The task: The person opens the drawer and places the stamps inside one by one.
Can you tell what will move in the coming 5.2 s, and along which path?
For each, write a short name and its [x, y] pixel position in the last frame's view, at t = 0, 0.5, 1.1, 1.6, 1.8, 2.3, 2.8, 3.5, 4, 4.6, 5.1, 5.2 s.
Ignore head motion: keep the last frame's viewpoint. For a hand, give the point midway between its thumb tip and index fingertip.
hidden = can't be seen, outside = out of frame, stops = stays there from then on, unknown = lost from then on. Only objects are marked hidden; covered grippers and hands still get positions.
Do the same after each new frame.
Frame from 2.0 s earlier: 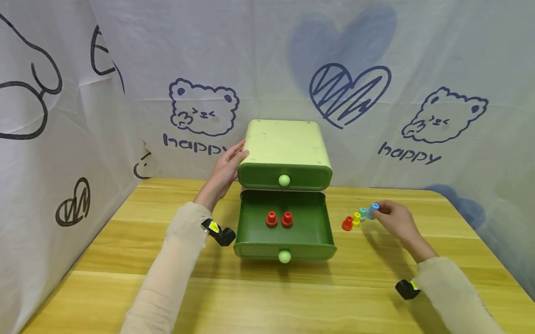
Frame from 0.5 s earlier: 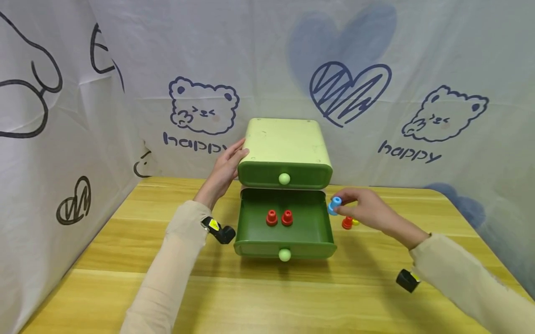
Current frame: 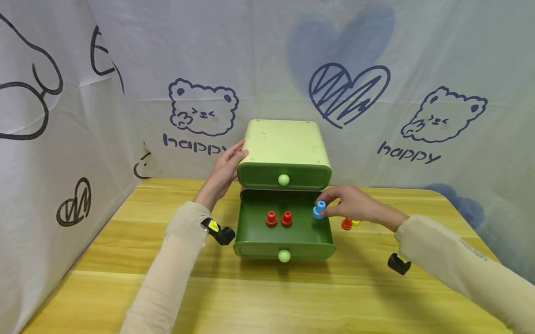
blue stamp: [319, 210] [307, 215] [300, 216] stops
green middle drawer: [284, 232] [284, 232] [284, 232] [284, 232] [284, 232] [284, 232] [284, 232] [284, 232] [284, 231] [286, 225] [282, 219] [281, 218]
right hand: [313, 208] [303, 214] [296, 216] [292, 217] [291, 216] [294, 212] [294, 223] [293, 253] [279, 256] [281, 243] [276, 236] [275, 235]

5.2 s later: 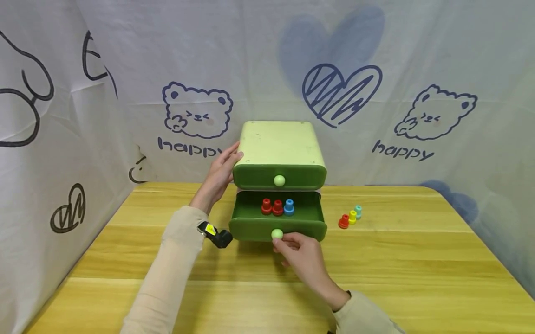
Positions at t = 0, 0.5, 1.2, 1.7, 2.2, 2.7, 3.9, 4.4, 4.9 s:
green middle drawer: [278, 219] [280, 211] [279, 203] stops
right hand: [272, 236] [275, 222] [275, 211] [275, 208] [275, 207] [275, 207] [279, 219] [273, 222] [273, 224]

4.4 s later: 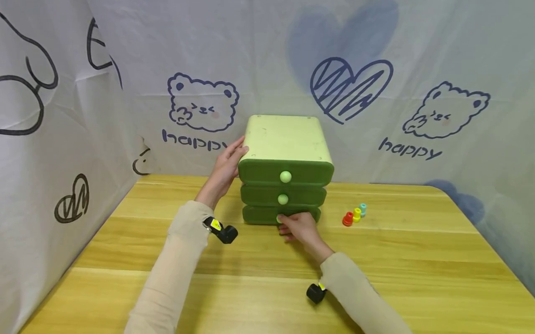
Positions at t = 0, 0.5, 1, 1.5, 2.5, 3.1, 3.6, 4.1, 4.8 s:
green bottom drawer: [281, 215] [281, 217] [281, 218] [281, 220] [283, 229] [281, 237] [282, 242] stops
right hand: [277, 218] [277, 220] [276, 222] [277, 226] [278, 240] [276, 255] [277, 266] [289, 275] [350, 207]

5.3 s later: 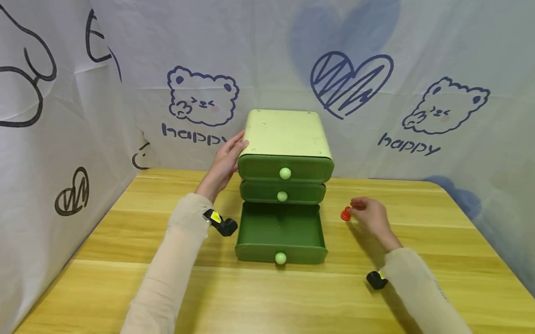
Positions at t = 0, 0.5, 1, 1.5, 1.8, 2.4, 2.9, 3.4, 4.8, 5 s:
red stamp: [346, 213] [346, 213] [346, 212] [341, 213] [336, 213] [316, 220] [294, 225] [278, 228] stops
right hand: [344, 203] [339, 210] [338, 208] [333, 208] [328, 210] [309, 216] [288, 223] [273, 225] [275, 227] [281, 222]

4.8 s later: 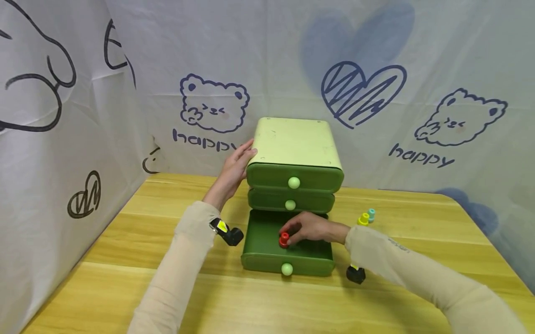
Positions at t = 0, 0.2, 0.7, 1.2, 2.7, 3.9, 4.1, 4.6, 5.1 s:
yellow stamp: [364, 219] [364, 219] [364, 219] [364, 219] [362, 223] [353, 224] [350, 223] [338, 227] [317, 231]
right hand: [282, 235] [288, 230] [317, 216] [355, 198] [355, 219] [345, 220] [342, 220] [331, 226] [310, 229]

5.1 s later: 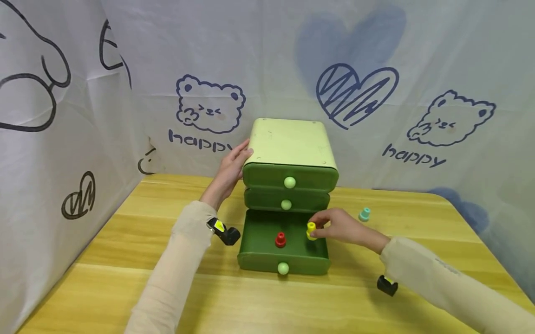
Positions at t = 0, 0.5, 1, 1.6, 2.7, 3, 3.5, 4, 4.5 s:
yellow stamp: [312, 230] [301, 237] [294, 238] [287, 238] stops
right hand: [306, 228] [297, 235] [291, 236] [284, 235] [300, 225] [319, 213] [352, 201] [360, 197] [357, 205]

